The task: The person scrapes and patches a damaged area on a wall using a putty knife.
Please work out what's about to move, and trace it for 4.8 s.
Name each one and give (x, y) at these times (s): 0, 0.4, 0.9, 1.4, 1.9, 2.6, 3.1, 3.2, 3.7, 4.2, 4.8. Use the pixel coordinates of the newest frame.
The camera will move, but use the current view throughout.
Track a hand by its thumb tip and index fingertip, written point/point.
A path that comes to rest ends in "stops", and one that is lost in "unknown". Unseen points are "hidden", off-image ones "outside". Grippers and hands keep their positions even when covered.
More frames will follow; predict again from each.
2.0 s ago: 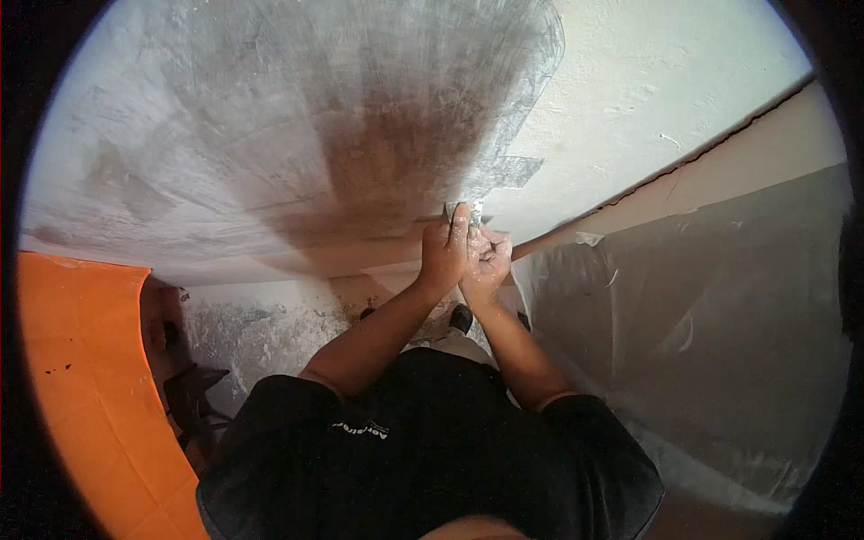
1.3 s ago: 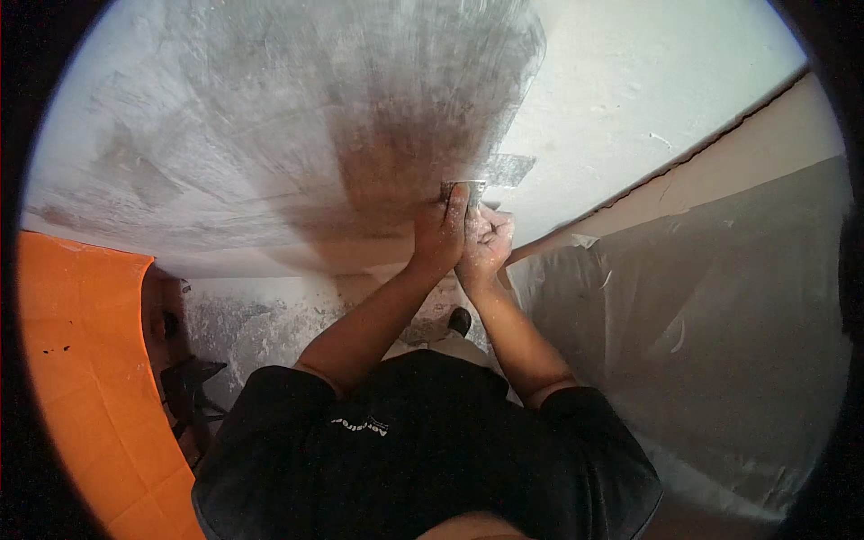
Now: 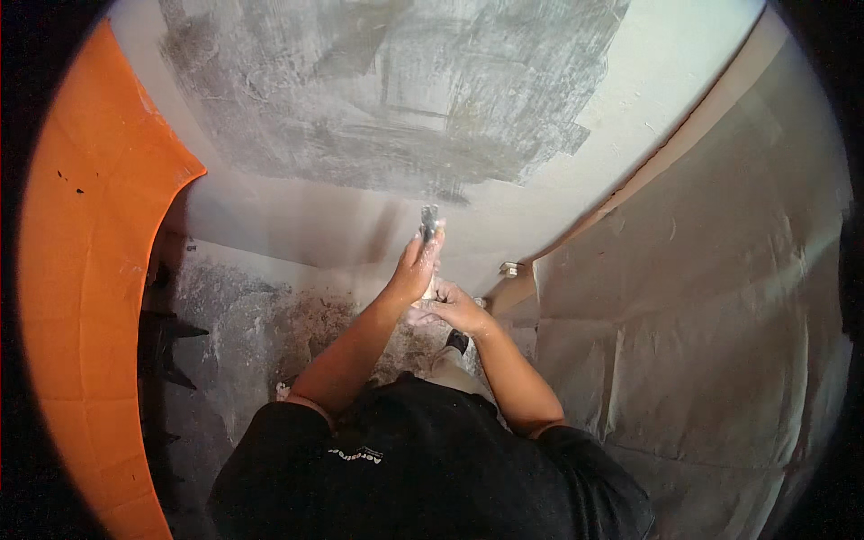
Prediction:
metal putty knife: (429, 250) (465, 244) (465, 277) (460, 286) (485, 278) (479, 264) (524, 238) (548, 227) (528, 223) (528, 212) (505, 204)
left hand: (438, 234)/(441, 228) (437, 262)/(431, 234) (433, 234)/(415, 216) (446, 241)/(426, 217) (443, 246)/(417, 214) (456, 240)/(449, 222) (444, 213)/(436, 223) (441, 220)/(433, 230) (492, 208)/(481, 215) (496, 199)/(501, 199) (499, 180)/(496, 195)
right hand: (420, 307)/(409, 294) (463, 277)/(468, 278) (463, 296)/(475, 281) (470, 303)/(476, 292) (492, 294)/(499, 284) (493, 281)/(504, 270) (529, 253)/(536, 244) (545, 242)/(548, 234) (515, 226)/(516, 229) (532, 208)/(515, 208) (516, 197)/(496, 206)

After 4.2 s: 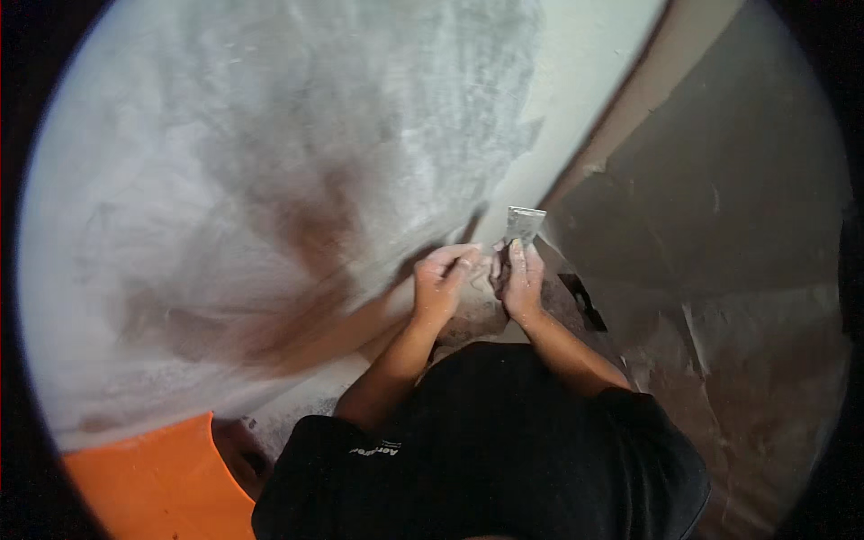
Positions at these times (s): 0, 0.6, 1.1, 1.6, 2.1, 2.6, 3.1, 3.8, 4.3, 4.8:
metal putty knife: (514, 243) (482, 249) (497, 249) (477, 247) (488, 251) (487, 260) (500, 250) (489, 261) (500, 267) (498, 256)
left hand: (470, 257)/(474, 248) (461, 246)/(470, 260) (463, 243)/(468, 231) (451, 242)/(452, 244) (452, 250)/(459, 248) (384, 259)/(471, 219) (398, 285)/(473, 238) unknown
right hand: (517, 238)/(496, 246) (487, 232)/(474, 257) (505, 229)/(486, 250) (483, 231)/(469, 252) (493, 234)/(481, 259) (484, 267)/(482, 250) (499, 255)/(497, 237) (480, 270)/(485, 249) (495, 278)/(492, 246) (480, 268)/(493, 240)

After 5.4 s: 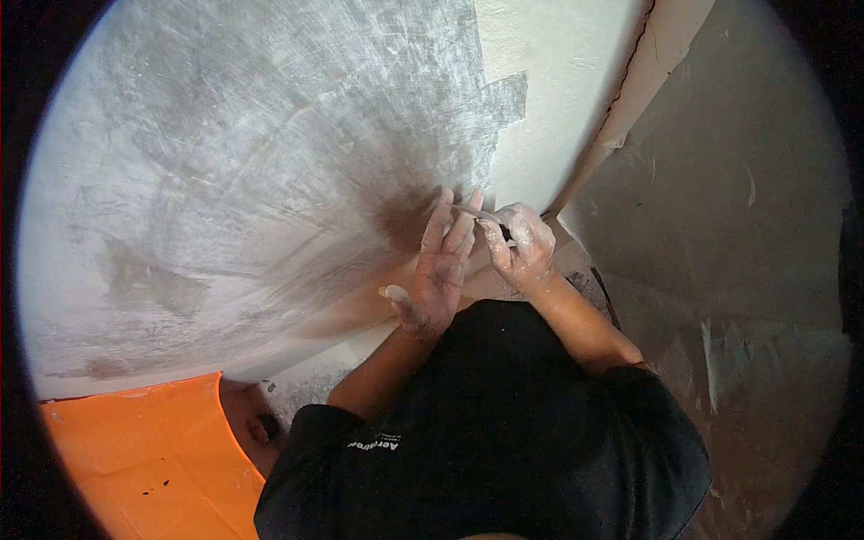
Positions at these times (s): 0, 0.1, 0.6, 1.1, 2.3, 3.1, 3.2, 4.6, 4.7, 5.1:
metal putty knife: (494, 219) (494, 217) (524, 191) (517, 192) (497, 230) (498, 246) (499, 245) (493, 223) (495, 228) (500, 238)
left hand: (372, 294)/(449, 191) (370, 293)/(450, 191) (370, 287)/(445, 193) (363, 239)/(452, 183) (347, 238)/(468, 201) (343, 233)/(463, 198) (343, 232)/(463, 199) (487, 224)/(477, 208) (490, 222)/(483, 213) (472, 214)/(470, 214)
right hand: (487, 222)/(492, 219) (487, 221)/(492, 218) (514, 197)/(521, 198) (516, 194)/(504, 198) (486, 239)/(497, 219) (486, 255)/(501, 223) (483, 257)/(498, 224) (482, 234)/(506, 211) (481, 235)/(508, 215) (481, 247)/(514, 233)

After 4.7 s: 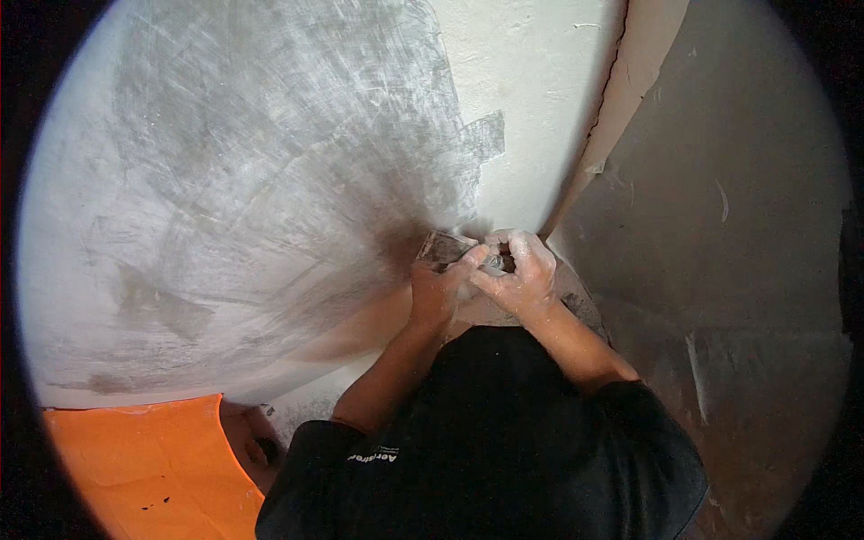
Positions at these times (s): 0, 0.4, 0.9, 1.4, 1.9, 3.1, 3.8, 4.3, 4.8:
metal putty knife: (482, 256) (487, 266) (504, 250) (520, 237) (479, 241) (470, 227) (474, 206) (469, 231) (471, 220)
left hand: (478, 250)/(471, 243) (461, 243)/(459, 244) (430, 242)/(421, 235) (454, 254)/(449, 250) (451, 251)/(453, 246) (466, 223)/(471, 222) (469, 199)/(482, 201) (467, 225)/(477, 230) (468, 217)/(477, 218)
right hand: (469, 263)/(494, 244) (470, 274)/(501, 261) (487, 264)/(518, 250) (513, 240)/(517, 249) (484, 222)/(472, 248) (474, 220)/(463, 233) (478, 201)/(469, 210) (473, 225)/(467, 250) (475, 220)/(464, 235)

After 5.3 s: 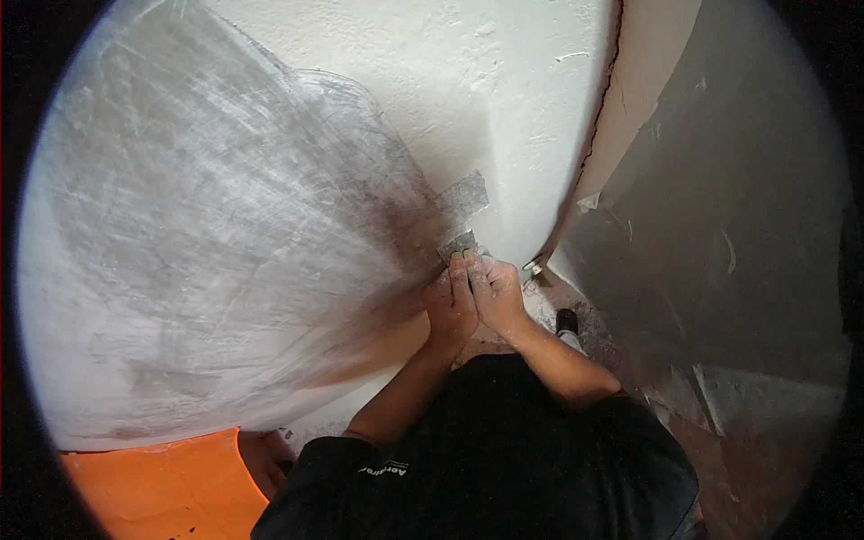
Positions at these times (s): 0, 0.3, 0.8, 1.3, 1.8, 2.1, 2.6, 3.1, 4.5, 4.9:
left hand: (457, 260)/(474, 261) (458, 258)/(473, 262) (455, 252)/(470, 251) (453, 257)/(467, 261) (457, 259)/(467, 262) (452, 261)/(463, 262) (451, 252)/(464, 256) (451, 255)/(465, 260) (454, 263)/(469, 263) (454, 278)/(467, 280)
right hand: (469, 258)/(465, 274) (471, 257)/(468, 269) (464, 251)/(461, 258) (461, 259)/(458, 272) (463, 260)/(461, 267) (459, 263)/(457, 274) (462, 251)/(456, 253) (465, 256)/(461, 263) (468, 262)/(468, 270) (462, 277)/(458, 287)

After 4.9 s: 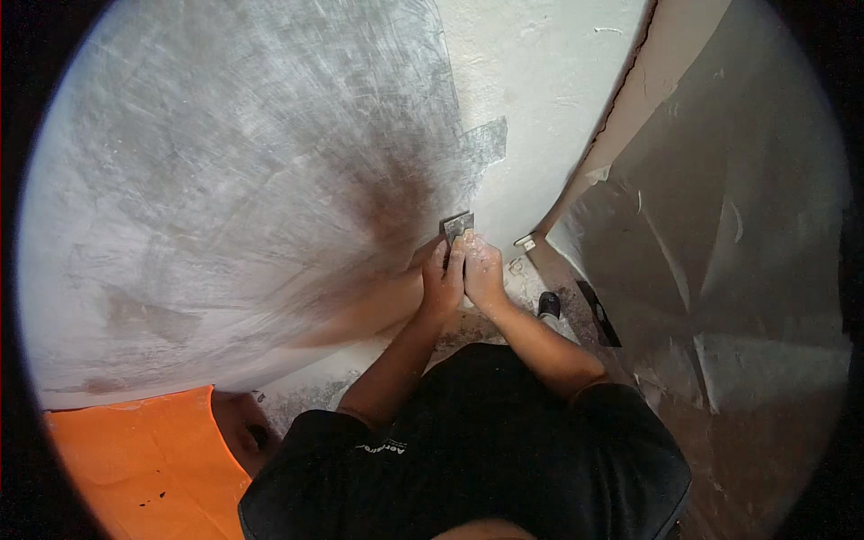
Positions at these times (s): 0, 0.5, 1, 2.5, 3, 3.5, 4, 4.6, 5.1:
metal putty knife: (462, 239) (460, 239) (460, 237) (463, 235) (469, 227) (478, 196) (473, 223) (481, 206) (485, 200)
left hand: (455, 237)/(466, 241) (458, 237)/(464, 244) (459, 232)/(466, 242) (456, 229)/(471, 232) (462, 223)/(480, 223) (467, 203)/(485, 204) (467, 218)/(485, 217) (467, 201)/(492, 207) (474, 196)/(494, 198)
right hand: (463, 237)/(456, 248) (460, 236)/(450, 249) (463, 231)/(452, 240) (465, 228)/(459, 246) (473, 220)/(463, 239) (480, 196)/(471, 208) (479, 215)/(470, 236) (483, 198)/(477, 224) (487, 194)/(478, 220)

